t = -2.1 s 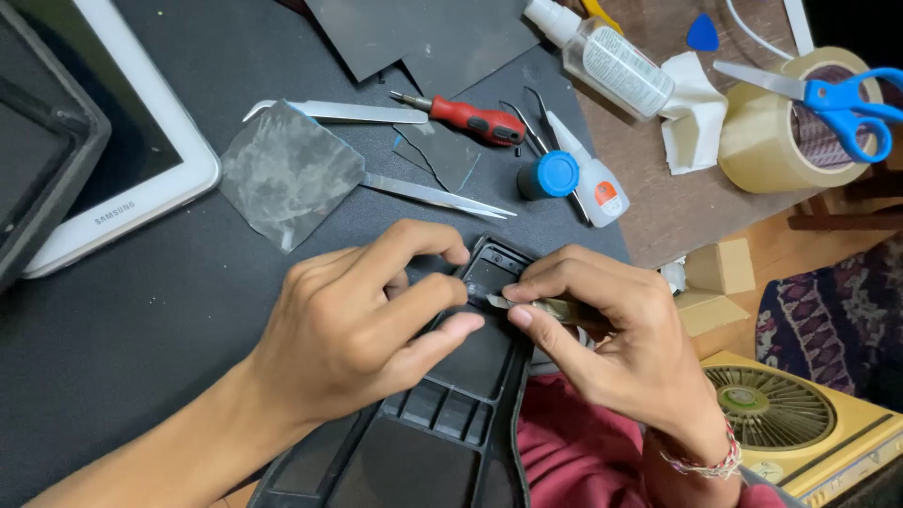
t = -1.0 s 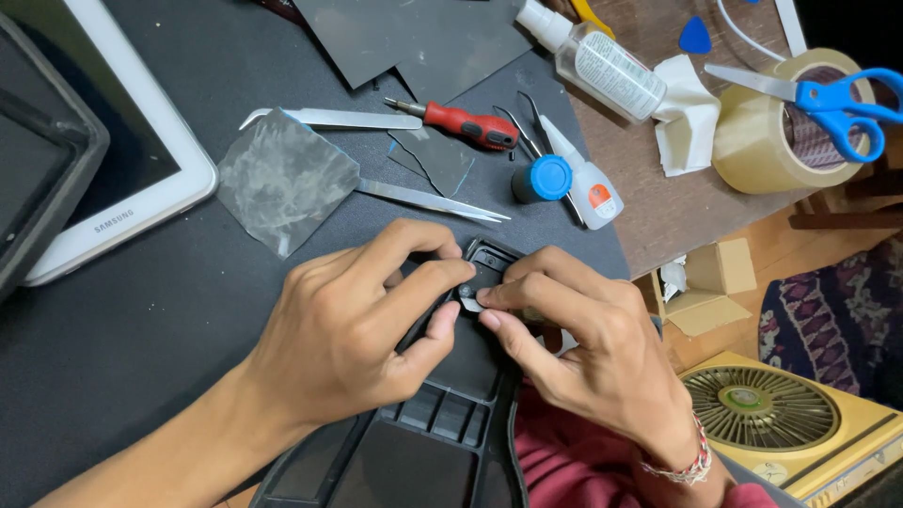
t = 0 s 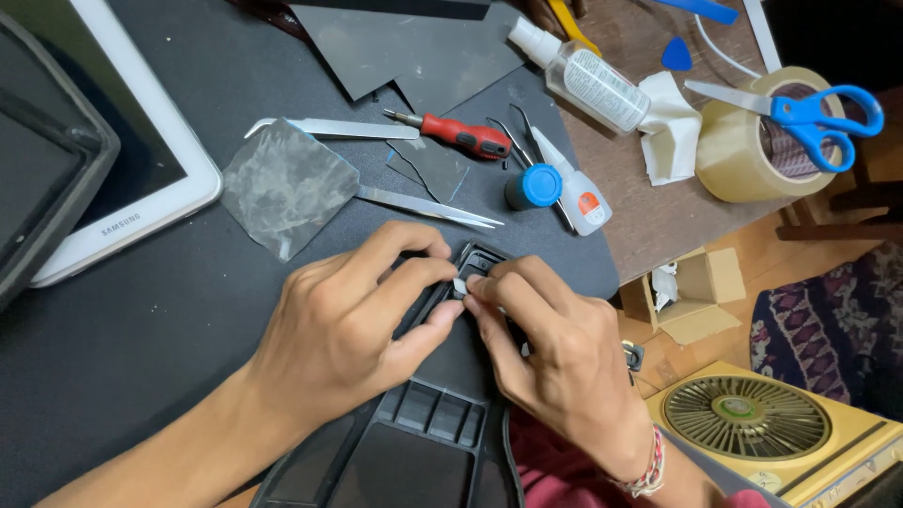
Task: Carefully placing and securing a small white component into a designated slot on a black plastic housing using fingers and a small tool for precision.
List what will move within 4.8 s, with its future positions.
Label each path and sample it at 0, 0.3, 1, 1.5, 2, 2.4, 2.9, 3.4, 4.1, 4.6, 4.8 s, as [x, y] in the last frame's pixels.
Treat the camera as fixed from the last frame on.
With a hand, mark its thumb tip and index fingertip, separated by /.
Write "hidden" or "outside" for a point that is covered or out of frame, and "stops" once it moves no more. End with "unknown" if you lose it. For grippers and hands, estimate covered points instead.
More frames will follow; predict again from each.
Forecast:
black plastic housing: [416, 452] [412, 451] [412, 448] [403, 448] [388, 455] [387, 452] [394, 451] [396, 455] [406, 454] [405, 458] [405, 462]
small metal craft knife: [522, 313] [525, 317] [521, 314] [517, 315] [511, 318] [511, 316] [515, 312] [519, 312] [540, 315] [510, 328] [508, 323]
left hand: [448, 293]/[433, 282] [440, 285]/[435, 285] [440, 285]/[431, 279] [440, 291]/[433, 277] [432, 298]/[421, 284] [433, 296]/[421, 282] [435, 292]/[424, 282] [442, 298]/[437, 280] [448, 295]/[417, 314] [434, 294]/[423, 288] [437, 296]/[417, 298]
right hand: [473, 296]/[481, 302] [475, 311]/[484, 311] [472, 305]/[481, 306] [459, 305]/[474, 302] [462, 317]/[464, 307] [455, 313]/[470, 310] [464, 308]/[473, 309] [469, 306]/[475, 307] [487, 313]/[487, 308] [458, 320]/[458, 310] [460, 315]/[462, 305]

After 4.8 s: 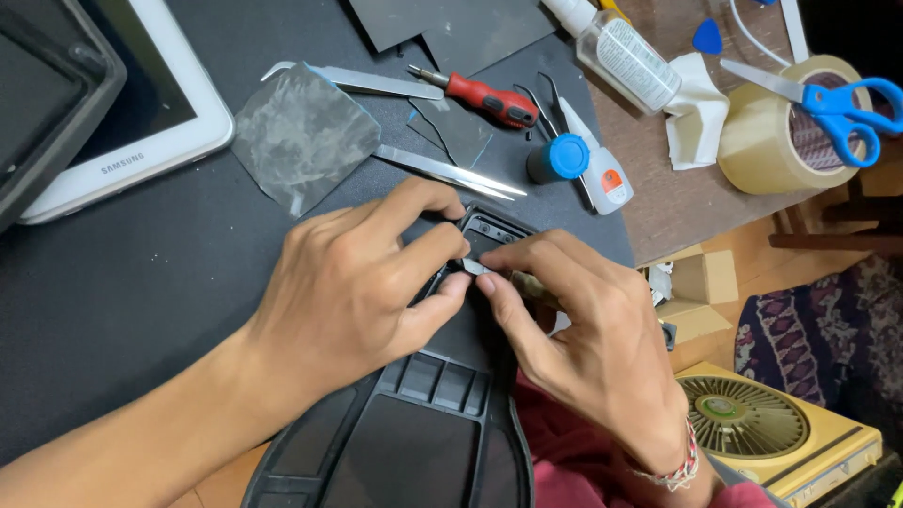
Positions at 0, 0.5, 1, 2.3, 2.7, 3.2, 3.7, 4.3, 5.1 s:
black plastic housing: [420, 426] [413, 421] [409, 420] [416, 422] [420, 421] [420, 426] [431, 439] [513, 489] [656, 464]
small metal craft knife: [536, 288] [527, 301] [516, 305] [561, 290] [557, 282] [561, 281] [684, 300] [609, 376] hidden
left hand: [460, 259]/[441, 258] [447, 260]/[442, 244] [444, 266]/[452, 229] [459, 253]/[422, 279] [470, 275]/[448, 265] [451, 291]/[455, 224] [425, 265]/[433, 169] [457, 305]/[414, 216] [395, 354]/[306, 246]
right hand: [486, 277]/[488, 268] [466, 277]/[470, 268] [459, 272]/[470, 266] [508, 275]/[510, 271] [507, 270]/[504, 261] [510, 271]/[502, 255] [561, 299]/[584, 217] [541, 422]/[482, 327] [573, 340]/[501, 336]

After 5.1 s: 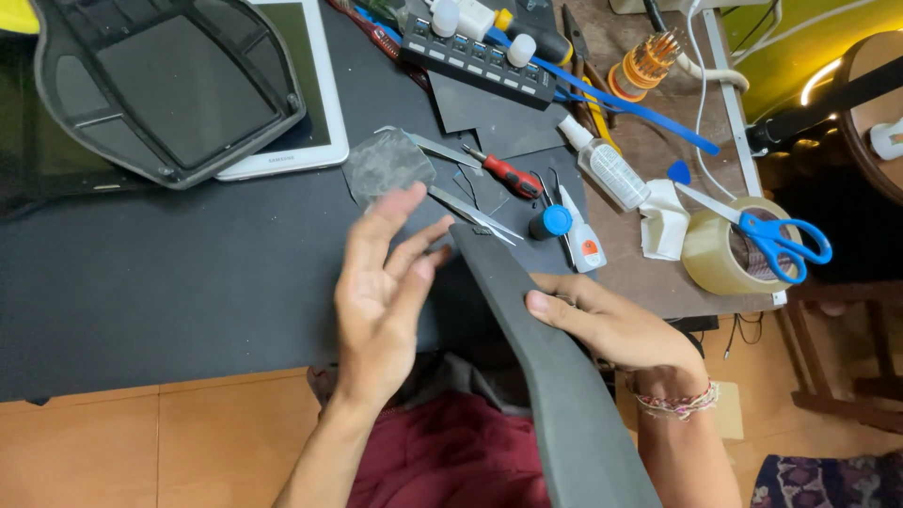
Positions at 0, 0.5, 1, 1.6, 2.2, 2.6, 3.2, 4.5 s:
black plastic housing: [571, 402] [694, 396] [723, 420] [706, 403] [646, 339] [605, 353] [428, 440] [357, 338]
small metal craft knife: hidden hidden hidden hidden [539, 399] [502, 420] [566, 306] [590, 287]
left hand: [428, 260]/[401, 197] [524, 330]/[522, 288] [537, 338]/[519, 308] [564, 402]/[562, 386] [512, 458]/[503, 413] [398, 288]/[393, 237] [430, 247]/[450, 225] [441, 262]/[512, 228]
right hand: [528, 297]/[488, 308] [597, 300]/[561, 352] [621, 317]/[562, 364] [551, 303]/[504, 323] [446, 221]/[415, 240] [496, 295]/[454, 307] [508, 302]/[492, 275] [536, 275]/[547, 308]

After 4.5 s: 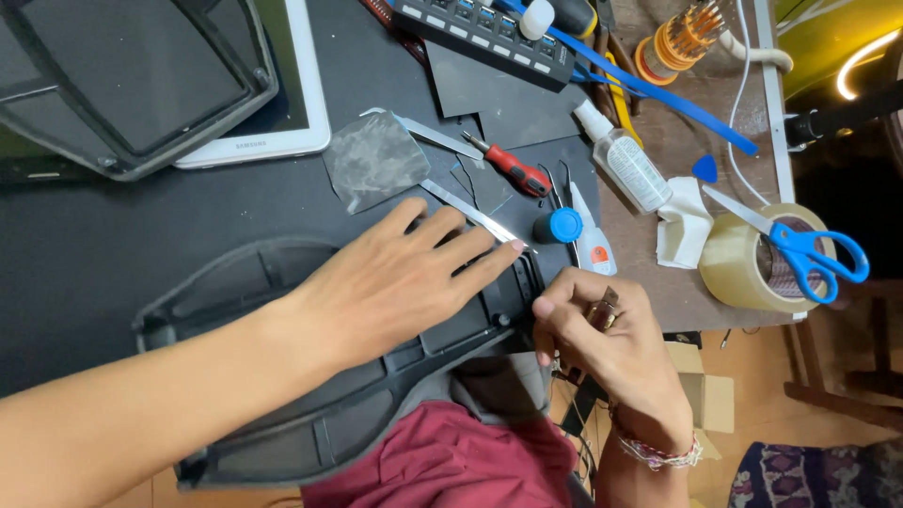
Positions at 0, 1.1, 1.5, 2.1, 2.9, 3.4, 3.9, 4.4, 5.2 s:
black plastic housing: [332, 353] [330, 330] [330, 330] [330, 330] [315, 329] [325, 305] [329, 306] [330, 301] [325, 291]
small metal craft knife: [598, 316] [658, 351] [658, 346] [622, 344] [653, 318] [594, 328] [575, 296] [546, 297] [527, 294]
left hand: [429, 271]/[512, 240] [585, 481]/[575, 456] [578, 389]/[604, 365] [568, 352]/[578, 309] [509, 336]/[483, 273] [524, 323]/[497, 272] [528, 313]/[494, 271] [508, 296]/[486, 269] [494, 283]/[479, 257]
right hand: [536, 298]/[547, 335] [596, 332]/[576, 314] [602, 326]/[575, 341] [557, 330]/[533, 337] [608, 324]/[600, 323] [577, 323]/[585, 323] [540, 302]/[556, 298] [514, 285]/[524, 285] [500, 280]/[508, 285]

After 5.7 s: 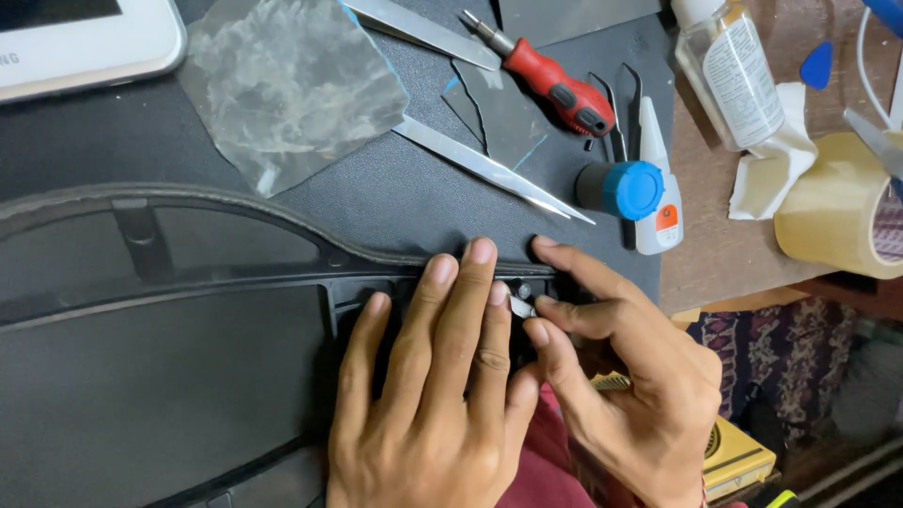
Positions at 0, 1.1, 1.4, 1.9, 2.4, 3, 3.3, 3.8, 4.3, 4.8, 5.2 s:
black plastic housing: [219, 388] [205, 376] [198, 373] [188, 372] [181, 367] [179, 364] [176, 365] [172, 362] [170, 366] stops
small metal craft knife: [586, 356] [557, 366] [555, 362] [542, 360] [523, 355] [523, 352] [534, 349] [527, 351] [529, 347] [536, 343] [539, 341]
left hand: [537, 354]/[504, 283] [503, 331]/[488, 281] [504, 335]/[482, 275] [488, 317]/[474, 277] [471, 317]/[463, 271] [466, 316]/[463, 266] [465, 312]/[466, 271] [458, 314]/[461, 271] [477, 318]/[462, 275] stops
right hand: [540, 320]/[550, 329] [517, 307]/[518, 325] [514, 305]/[517, 318] [503, 305]/[507, 318] [490, 302]/[487, 311] [487, 304]/[484, 313] [500, 309]/[497, 318] [498, 307]/[497, 311] [496, 306]/[490, 307] [500, 303]/[493, 304] [502, 300]/[496, 302]

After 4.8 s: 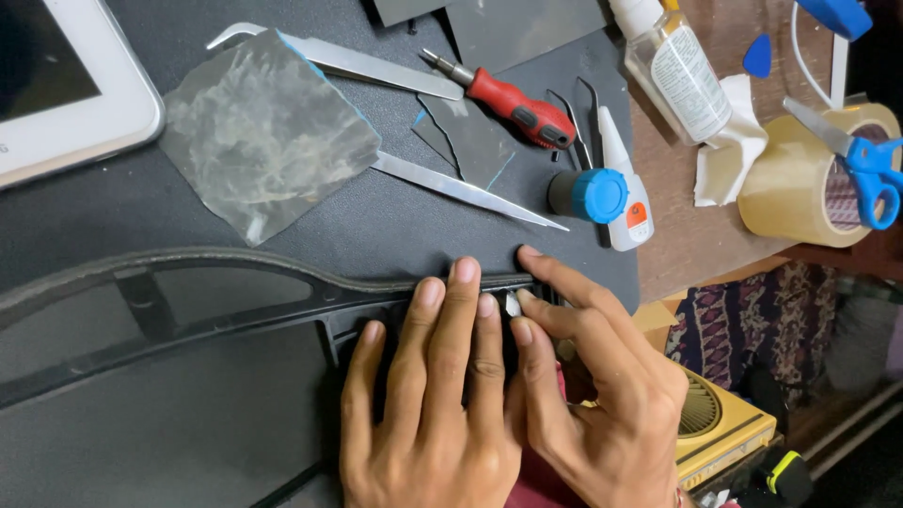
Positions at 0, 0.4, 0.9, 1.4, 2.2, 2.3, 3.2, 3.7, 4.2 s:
black plastic housing: [226, 418] [225, 418] [234, 419] [263, 418] [319, 407] [319, 407] [319, 407] [301, 430] [321, 444]
small metal craft knife: [564, 350] [567, 348] [619, 342] [673, 352] [846, 444] [875, 440] [819, 445] [698, 411] [691, 410]
left hand: [512, 336]/[492, 297] [516, 337]/[493, 297] [572, 371]/[520, 317] [593, 340]/[575, 335] [895, 488]/[885, 485] outside/[895, 466] [661, 445]/[639, 395] [631, 429]/[575, 365] [601, 416]/[584, 400]
right hand: [526, 316]/[519, 318] [528, 314]/[520, 315] [574, 318]/[561, 322] [629, 336]/[600, 328] [812, 451]/[773, 434] [853, 442]/[806, 431] [760, 449]/[735, 422] [641, 406]/[596, 354] [645, 412]/[608, 367]

